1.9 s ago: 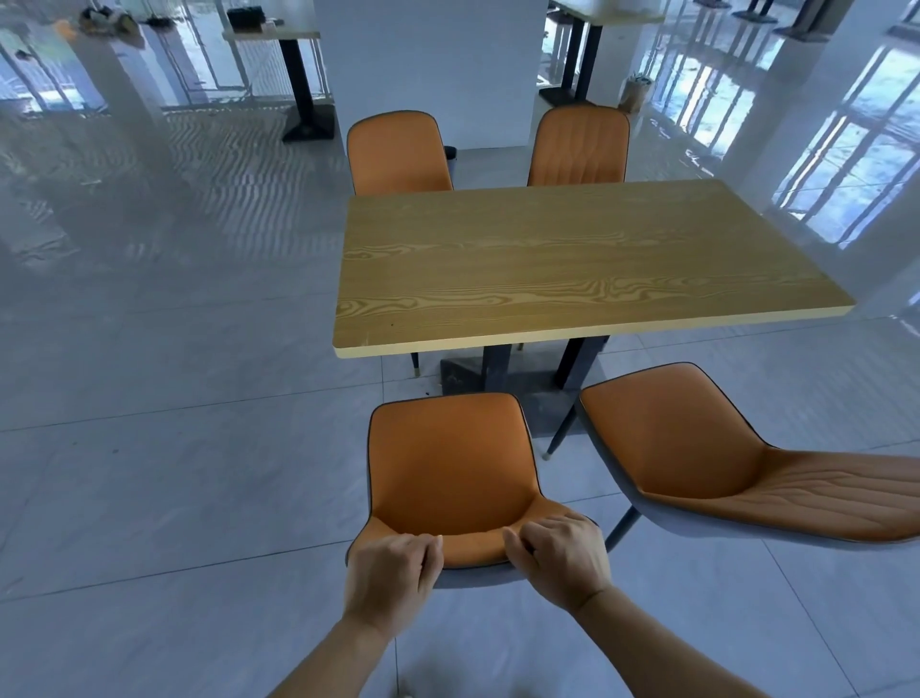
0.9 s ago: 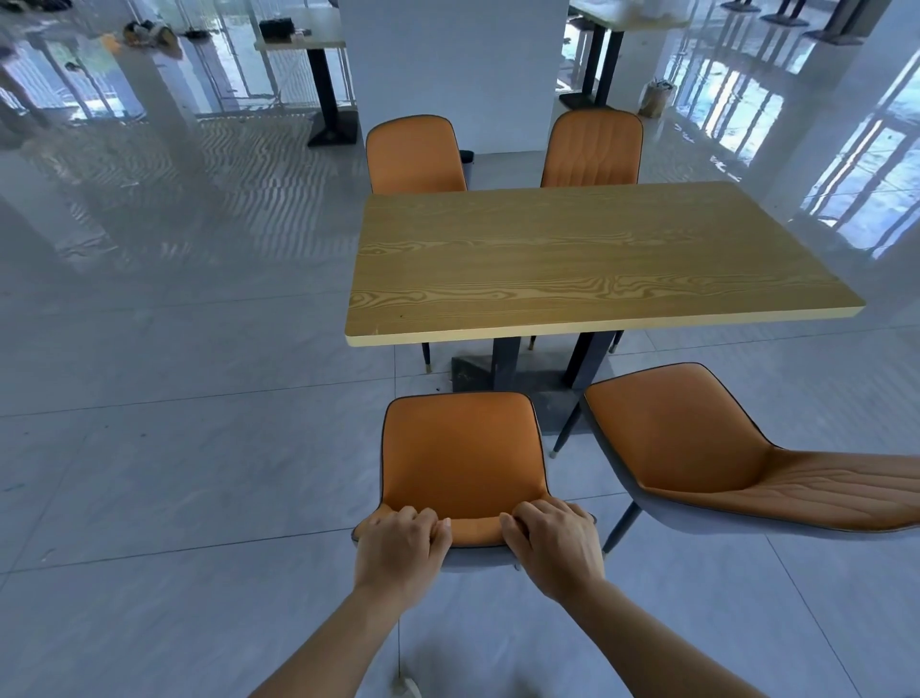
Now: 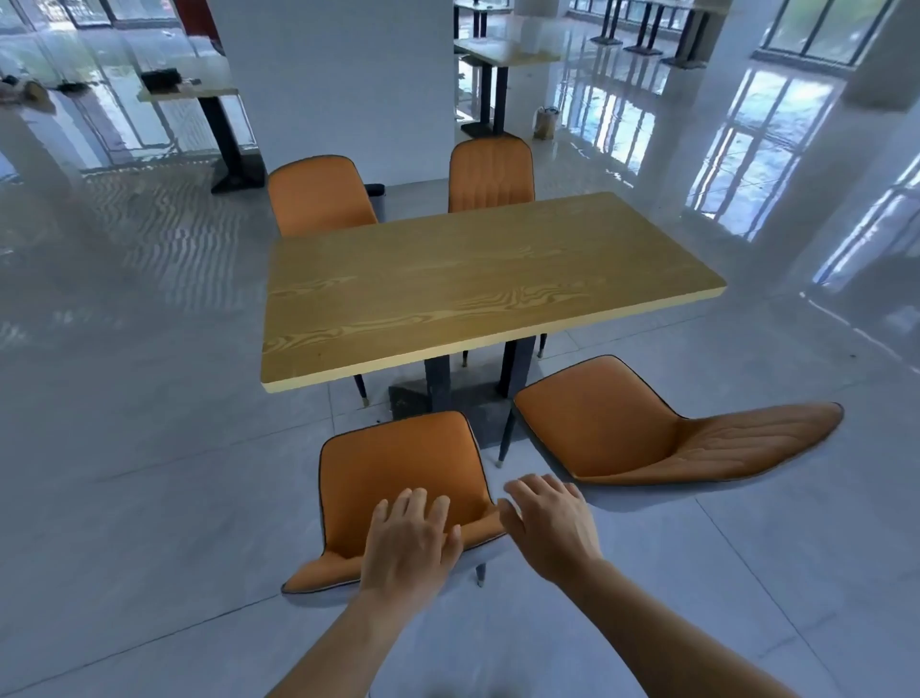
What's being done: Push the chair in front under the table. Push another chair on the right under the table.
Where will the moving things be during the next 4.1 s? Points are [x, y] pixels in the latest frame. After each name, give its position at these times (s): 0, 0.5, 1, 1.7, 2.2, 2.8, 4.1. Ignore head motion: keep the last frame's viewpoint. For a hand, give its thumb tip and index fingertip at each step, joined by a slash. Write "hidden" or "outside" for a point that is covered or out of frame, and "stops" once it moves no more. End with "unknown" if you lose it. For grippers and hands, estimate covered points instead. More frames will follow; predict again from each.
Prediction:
left hand: [458, 528]/[441, 510] [599, 495]/[580, 491] [777, 460]/[746, 455] [807, 424]/[779, 421] [811, 419]/[765, 433] [780, 444]/[779, 473] [766, 460]/[765, 488]
right hand: [502, 497]/[506, 497] [649, 497]/[649, 480] [804, 453]/[795, 437] [797, 405]/[791, 400] [820, 411]/[808, 425] [805, 432]/[828, 446] [808, 444]/[832, 464]

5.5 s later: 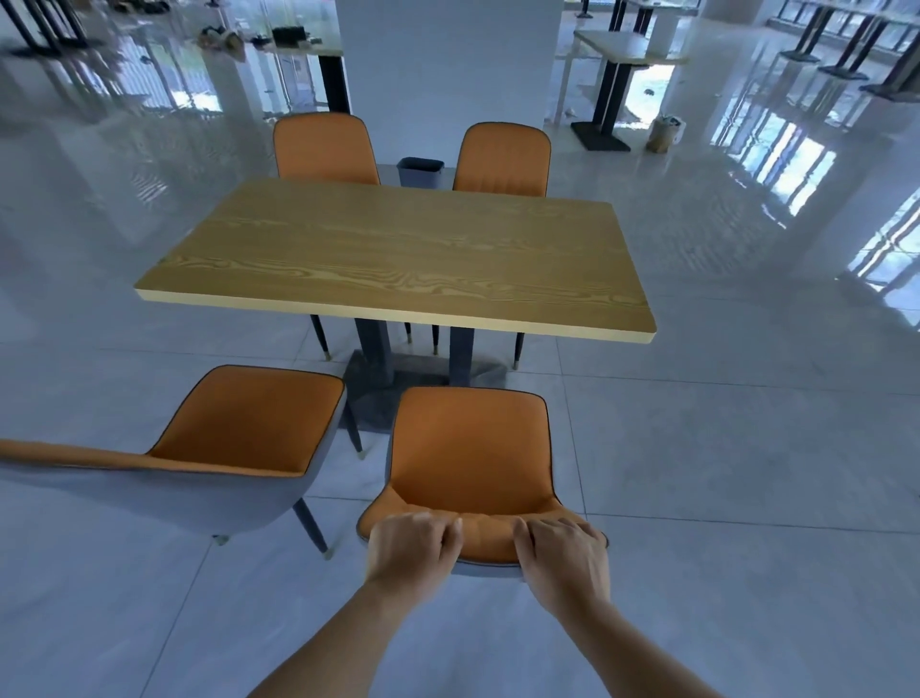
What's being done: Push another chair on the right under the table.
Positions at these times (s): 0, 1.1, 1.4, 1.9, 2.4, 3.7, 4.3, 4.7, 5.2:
orange padded chair with stitched back: [471, 472] [466, 475] [468, 473] [472, 474] [475, 472] [474, 471] [477, 472] [527, 489] [527, 489]
left hand: [454, 516]/[433, 554] [461, 518]/[439, 551] [456, 522]/[431, 555] [473, 524]/[448, 559] [464, 524]/[441, 557] [463, 520]/[445, 550] [475, 524]/[449, 538] [483, 509]/[469, 496] [536, 467]/[526, 419]
right hand: [525, 520]/[537, 561] [533, 528]/[551, 570] [530, 531]/[542, 572] [544, 528]/[563, 567] [540, 529]/[555, 567] [538, 532]/[548, 567] [530, 523]/[546, 558] [562, 507]/[567, 519] [624, 470]/[632, 447]

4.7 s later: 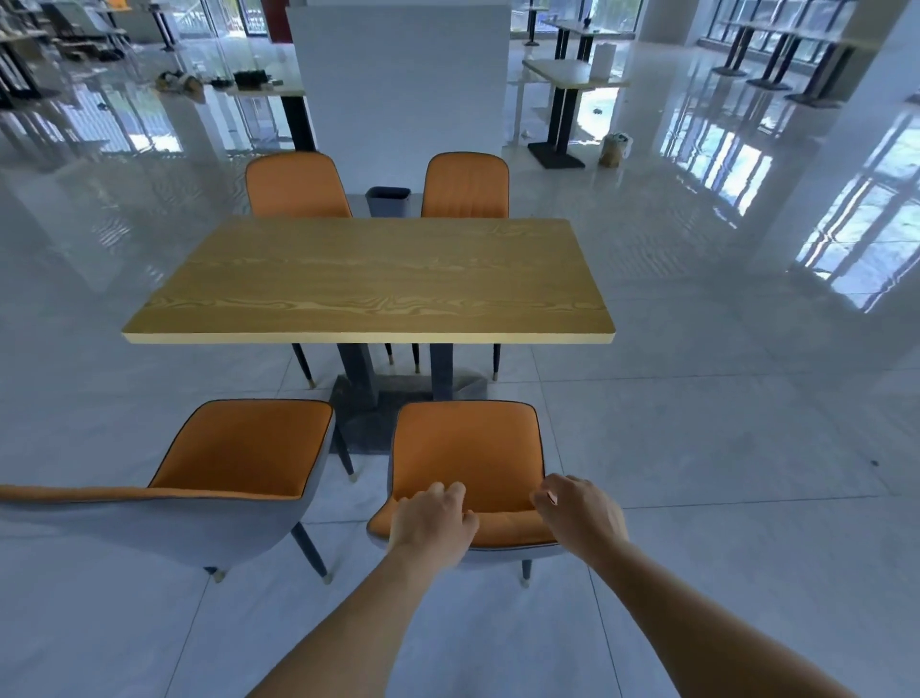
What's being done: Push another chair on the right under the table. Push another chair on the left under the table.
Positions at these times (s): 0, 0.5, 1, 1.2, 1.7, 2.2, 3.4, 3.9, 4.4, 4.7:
left hand: [471, 499]/[458, 489] [512, 454]/[500, 415] [527, 427]/[519, 390] [567, 415]/[553, 380] [682, 379]/[658, 354] [692, 301]/[672, 297] [624, 182]/[610, 184] [576, 157]/[566, 161] [542, 150]/[531, 156] [511, 147]/[508, 156]
right hand: [539, 490]/[546, 501] [584, 448]/[591, 430] [611, 424]/[620, 405] [651, 408]/[655, 390] [765, 373]/[757, 356] [747, 291]/[741, 284] [645, 165]/[636, 165] [584, 137]/[575, 139] [538, 132]/[530, 135] [504, 136]/[496, 140]

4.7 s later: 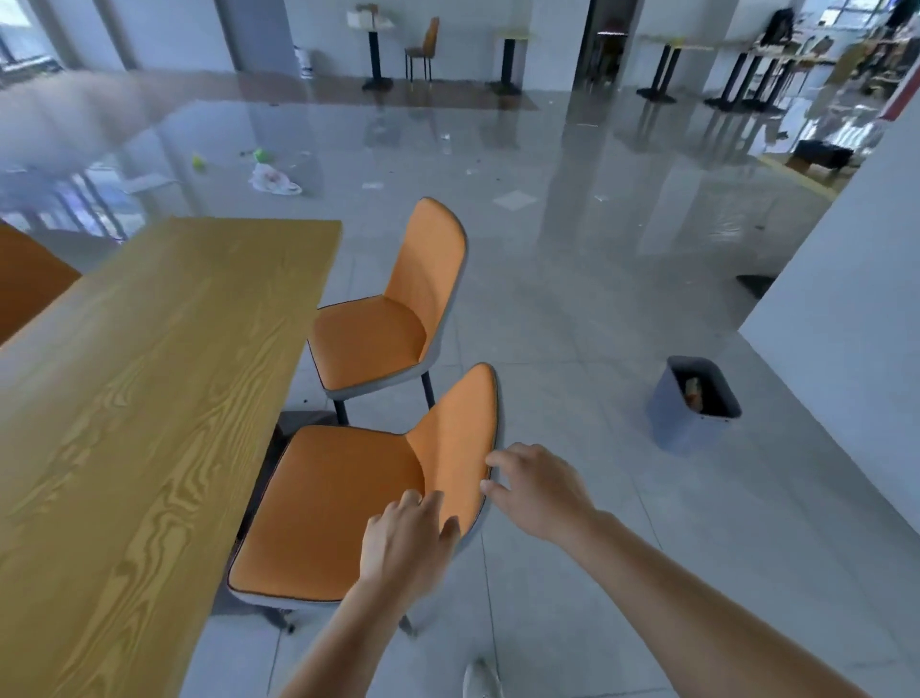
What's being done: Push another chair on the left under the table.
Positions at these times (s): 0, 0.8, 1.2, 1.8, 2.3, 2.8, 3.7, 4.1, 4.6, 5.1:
orange padded chair: [367, 489] [385, 464] [391, 467] [391, 472] [401, 478] [399, 486] [396, 495] [392, 497] [390, 500] [385, 505]
left hand: [452, 511]/[441, 512] [456, 419]/[455, 431] [471, 444]/[465, 451] [462, 447]/[484, 471] [486, 438]/[511, 452] [487, 452]/[510, 471] [492, 455]/[515, 472] [493, 456]/[512, 474] [497, 449]/[514, 468] [496, 448]/[514, 464]
right hand: [483, 476]/[492, 464] [469, 402]/[470, 403] [471, 405]/[476, 408] [470, 402]/[483, 407] [476, 388]/[485, 394] [483, 397]/[499, 400] [488, 402]/[510, 399] [492, 400]/[513, 396] [489, 394]/[506, 396] [487, 396]/[499, 399]

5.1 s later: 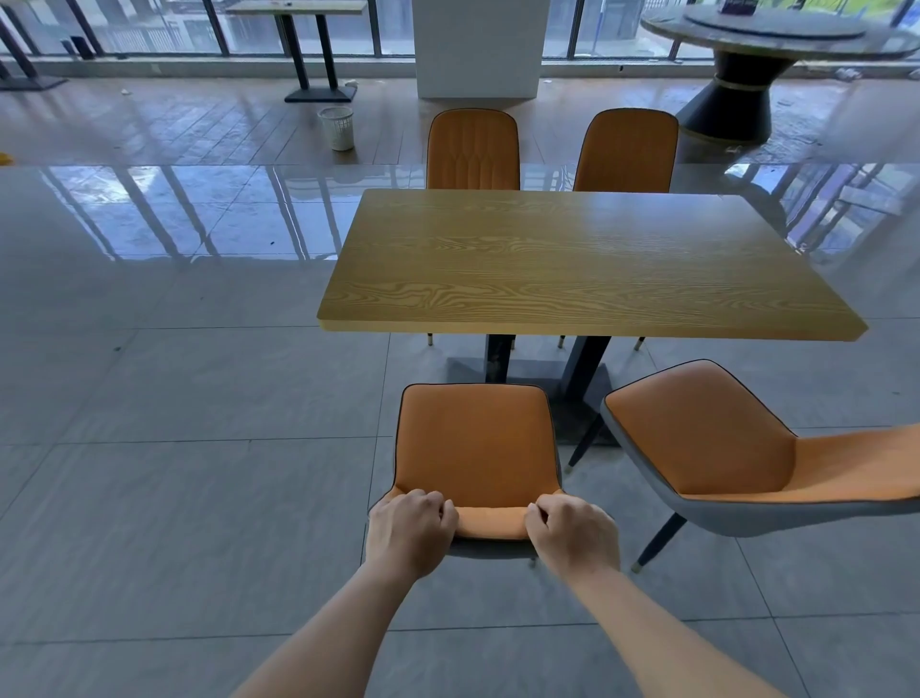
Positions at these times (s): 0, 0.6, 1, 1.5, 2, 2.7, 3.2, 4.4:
orange padded chair: [733, 455] [733, 455] [733, 455] [733, 455] [733, 455] [737, 457] [688, 444] [681, 472]
left hand: [446, 495]/[436, 526] [474, 505]/[456, 505] [529, 501]/[508, 477] [671, 484]/[641, 450] [766, 433]/[740, 403] outside/[908, 381] outside [870, 483]/[853, 514]
right hand: [537, 503]/[544, 529] [527, 503]/[543, 511] [573, 494]/[582, 484] [723, 478]/[728, 465] [822, 439]/[822, 429] outside outside outside

